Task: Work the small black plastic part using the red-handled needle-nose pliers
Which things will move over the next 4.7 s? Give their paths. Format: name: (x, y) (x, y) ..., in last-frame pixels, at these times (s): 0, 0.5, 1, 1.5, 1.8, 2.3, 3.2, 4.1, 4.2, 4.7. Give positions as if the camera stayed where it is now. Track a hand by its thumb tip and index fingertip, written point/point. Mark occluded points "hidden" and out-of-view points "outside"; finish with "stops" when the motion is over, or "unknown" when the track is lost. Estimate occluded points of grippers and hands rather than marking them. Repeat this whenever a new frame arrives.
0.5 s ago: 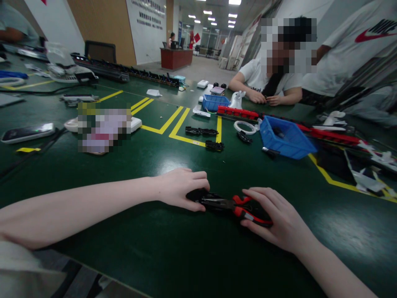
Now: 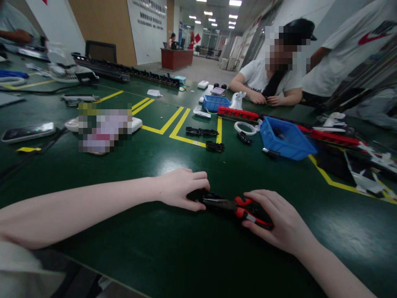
right hand: (244, 219)/(244, 196) (245, 219)/(247, 196) (244, 219)/(245, 196) (247, 222)/(247, 197) (246, 220)/(243, 195) (243, 223)/(242, 199) (241, 228)/(240, 202) (247, 224)/(246, 199) (247, 225)/(247, 199) (249, 222)/(250, 196)

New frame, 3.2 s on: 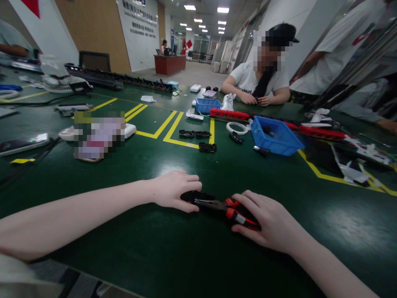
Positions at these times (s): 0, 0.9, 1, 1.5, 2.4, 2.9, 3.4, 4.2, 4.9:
red-handled needle-nose pliers: (230, 209) (234, 208) (234, 208) (236, 205) (231, 206) stops
right hand: (234, 224)/(232, 199) (239, 220)/(237, 196) (240, 220)/(238, 196) (241, 218)/(241, 193) (235, 219)/(234, 194) stops

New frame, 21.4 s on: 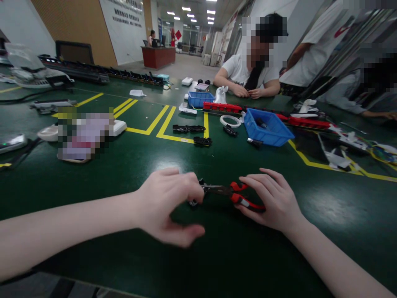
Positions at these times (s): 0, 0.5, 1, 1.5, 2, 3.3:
small black plastic part: (196, 193) (199, 192) (203, 193) (202, 185) (203, 189) (208, 191)
left hand: (201, 224)/(194, 196) (203, 204)/(208, 181) (204, 202)/(208, 187) (202, 195)/(205, 181) (204, 198)/(205, 186) (208, 199)/(200, 188)
right hand: (237, 200)/(240, 180) (238, 199)/(240, 181) (237, 196)/(238, 175) (239, 194)/(236, 174) (239, 193)/(235, 174) (237, 202)/(237, 179)

